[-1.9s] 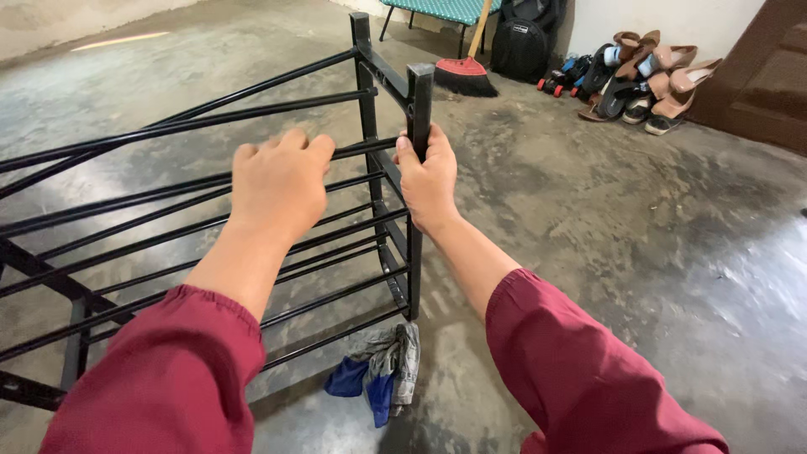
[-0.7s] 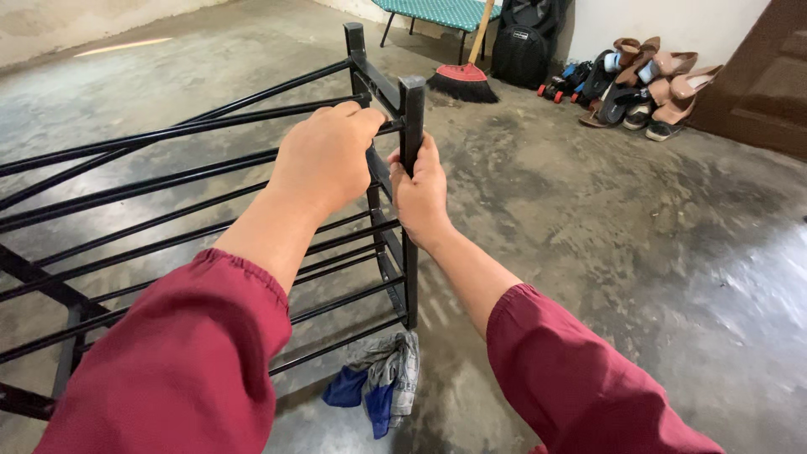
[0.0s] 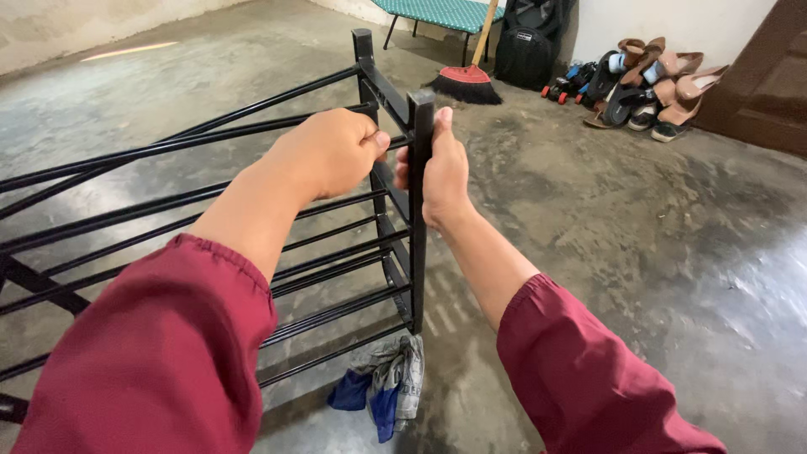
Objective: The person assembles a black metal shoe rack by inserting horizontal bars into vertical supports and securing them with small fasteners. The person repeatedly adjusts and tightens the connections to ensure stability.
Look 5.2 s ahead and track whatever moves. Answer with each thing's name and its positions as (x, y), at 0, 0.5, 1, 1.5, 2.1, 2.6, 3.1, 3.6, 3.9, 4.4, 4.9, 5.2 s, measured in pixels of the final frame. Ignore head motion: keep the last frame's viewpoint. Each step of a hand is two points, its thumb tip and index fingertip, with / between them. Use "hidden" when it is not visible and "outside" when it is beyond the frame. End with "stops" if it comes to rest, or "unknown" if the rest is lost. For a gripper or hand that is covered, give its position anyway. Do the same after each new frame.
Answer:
black metal shoe rack: (240, 233) (239, 231) (234, 232) (232, 232) (218, 235) (197, 240) (163, 249) (139, 252) (171, 233) (271, 202) (287, 193) (279, 177)
left hand: (384, 140)/(372, 157) (384, 144)/(371, 157) (381, 146)/(371, 156) (385, 141)/(373, 154) (369, 158)/(366, 139) (372, 239)/(357, 215) (364, 229)/(332, 208) (303, 210)/(288, 221) (291, 205)/(277, 220) (267, 205)/(252, 220) (247, 214)/(203, 210) (266, 236)/(173, 217)
right hand: (453, 111)/(412, 145) (446, 115)/(410, 161) (442, 115)/(406, 161) (445, 115)/(408, 157) (441, 109)/(402, 154) (409, 105)/(375, 152) (327, 99)/(297, 141) (311, 130)/(326, 123) (347, 159)/(358, 143) (371, 153)/(380, 160) (357, 159)/(362, 166) (328, 164)/(334, 166)

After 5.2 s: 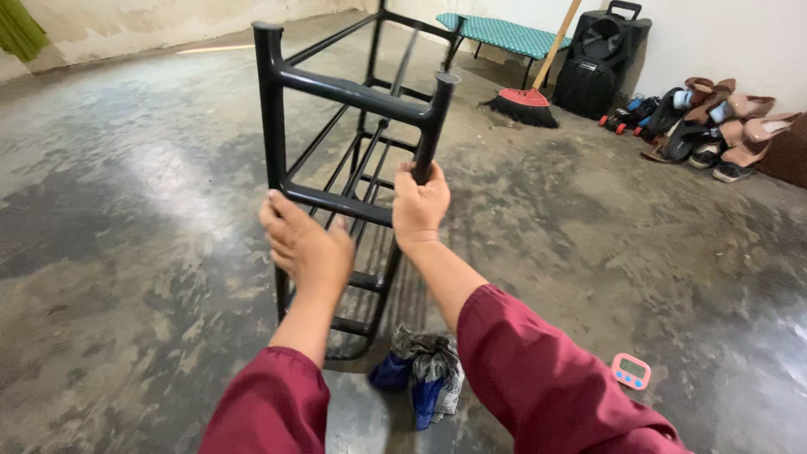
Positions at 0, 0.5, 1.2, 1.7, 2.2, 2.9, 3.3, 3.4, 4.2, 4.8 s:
black metal shoe rack: (359, 170) (317, 168) (329, 180) (368, 194) (377, 210) (367, 206) (364, 205) (360, 206) (349, 210) (308, 227)
left hand: (338, 222)/(267, 192) (291, 237)/(340, 226) (316, 258)/(237, 238) (282, 276)/(257, 240) (252, 277)/(230, 235) (312, 254)/(309, 224) (373, 258)/(374, 246) (371, 258)/(373, 246) (413, 260)/(402, 254) (445, 248)/(432, 250)
right hand: (404, 164)/(408, 167) (319, 187)/(328, 181) (327, 216)/(327, 204) (408, 206)/(421, 177) (457, 221)/(471, 200) (455, 234)/(458, 224) (473, 239)/(486, 212) (509, 223)/(543, 192) (544, 233)/(554, 199) (467, 242)/(484, 207)

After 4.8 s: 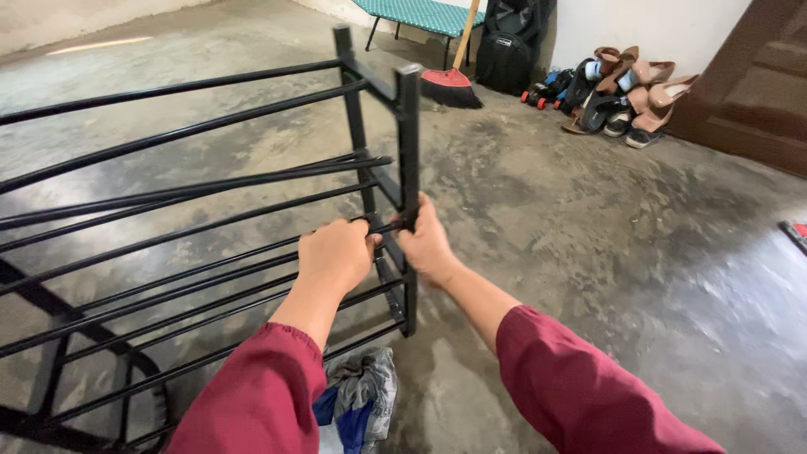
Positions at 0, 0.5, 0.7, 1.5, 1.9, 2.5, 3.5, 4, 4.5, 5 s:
black metal shoe rack: (221, 233) (197, 239) (196, 242) (198, 240) (205, 245) (202, 244) (199, 246) (196, 245) (198, 244) (206, 248)
left hand: (375, 236)/(362, 240) (365, 228)/(357, 234) (366, 227)/(358, 232) (372, 232)/(362, 233) (385, 228)/(386, 252) (387, 238)/(385, 244) (340, 243)/(330, 229) (279, 261)/(267, 281) (288, 264)/(272, 285) (378, 240)/(364, 255)
right hand: (400, 227)/(412, 189) (385, 231)/(394, 186) (385, 231)/(393, 189) (390, 227)/(382, 200) (409, 197)/(385, 209) (410, 204)/(383, 204) (426, 197)/(400, 197) (428, 191)/(409, 193) (440, 195)/(415, 193) (442, 198)/(414, 199)

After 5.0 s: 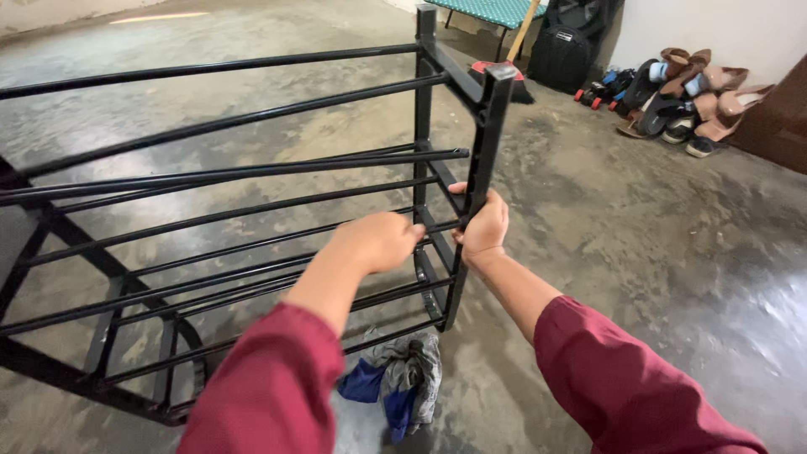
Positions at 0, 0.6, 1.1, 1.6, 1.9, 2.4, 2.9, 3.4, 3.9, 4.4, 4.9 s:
left hand: (418, 230)/(401, 244) (452, 227)/(449, 236) (448, 228)/(447, 240) (444, 238)/(438, 244) (445, 231)/(440, 238) (445, 229)/(441, 237) (443, 225)/(431, 234) (426, 222)/(425, 225) (422, 230)/(426, 235) (428, 228)/(429, 230) (439, 218)/(432, 223)
right hand: (485, 192)/(456, 191) (472, 202)/(450, 200) (473, 204)/(448, 201) (474, 204)/(449, 198) (472, 205)/(448, 198) (473, 203)/(450, 196) (472, 193)/(445, 191) (461, 192)/(435, 188) (460, 197)/(431, 185) (457, 191)/(429, 181) (443, 196)/(426, 180)

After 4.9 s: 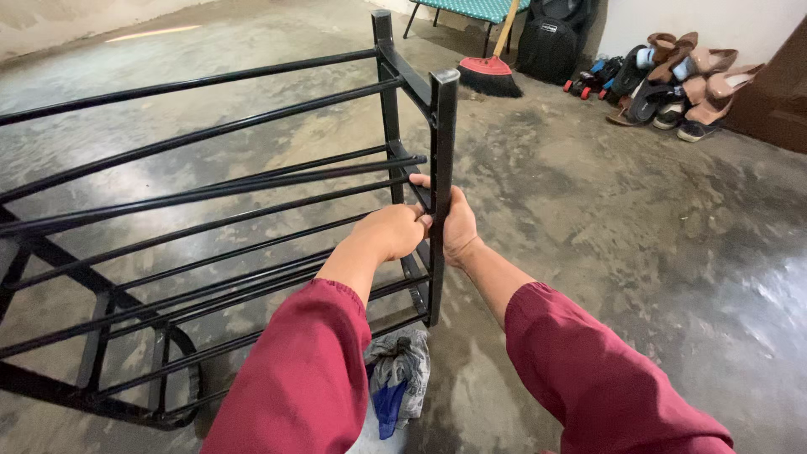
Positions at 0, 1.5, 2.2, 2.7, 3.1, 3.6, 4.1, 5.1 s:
left hand: (429, 217)/(424, 222) (387, 177)/(418, 149) (413, 169)/(391, 167) (415, 166)/(386, 139) (415, 165)/(381, 135) (407, 131)/(383, 119) (397, 127)/(380, 129) (397, 128)/(386, 126)
right hand: (434, 195)/(416, 180) (455, 149)/(428, 157) (446, 153)/(421, 160) (444, 153)/(419, 164) (444, 154)/(419, 165) (445, 152)/(417, 160) (447, 152)/(417, 166) (409, 122)/(425, 89)

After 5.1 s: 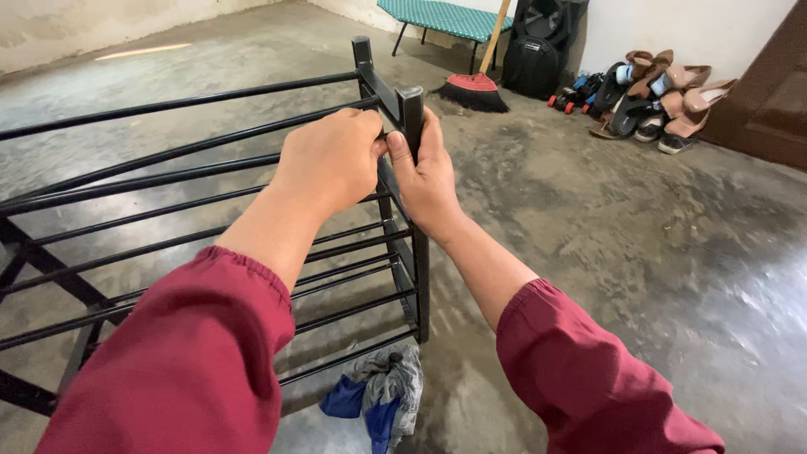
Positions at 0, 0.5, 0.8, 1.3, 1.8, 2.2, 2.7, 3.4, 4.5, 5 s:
black metal shoe rack: (233, 231) (237, 233) (247, 232) (237, 235) (229, 239) (225, 239) (219, 245) stops
left hand: (381, 141)/(371, 139) (386, 137)/(379, 166) (378, 146)/(378, 169) (387, 149)/(388, 179) (389, 147)/(383, 163) (379, 156)/(366, 175) (375, 149)/(368, 164) (377, 150)/(364, 176) (372, 165)/(373, 156) (379, 166)/(387, 151)
right hand: (393, 135)/(408, 104) (396, 141)/(400, 122) (402, 140)/(401, 121) (424, 118)/(404, 132) (420, 118)/(389, 130) (415, 119)/(385, 129) (412, 120)/(380, 133) (407, 121)/(378, 134) (418, 119)/(387, 130) (420, 120)/(391, 137)

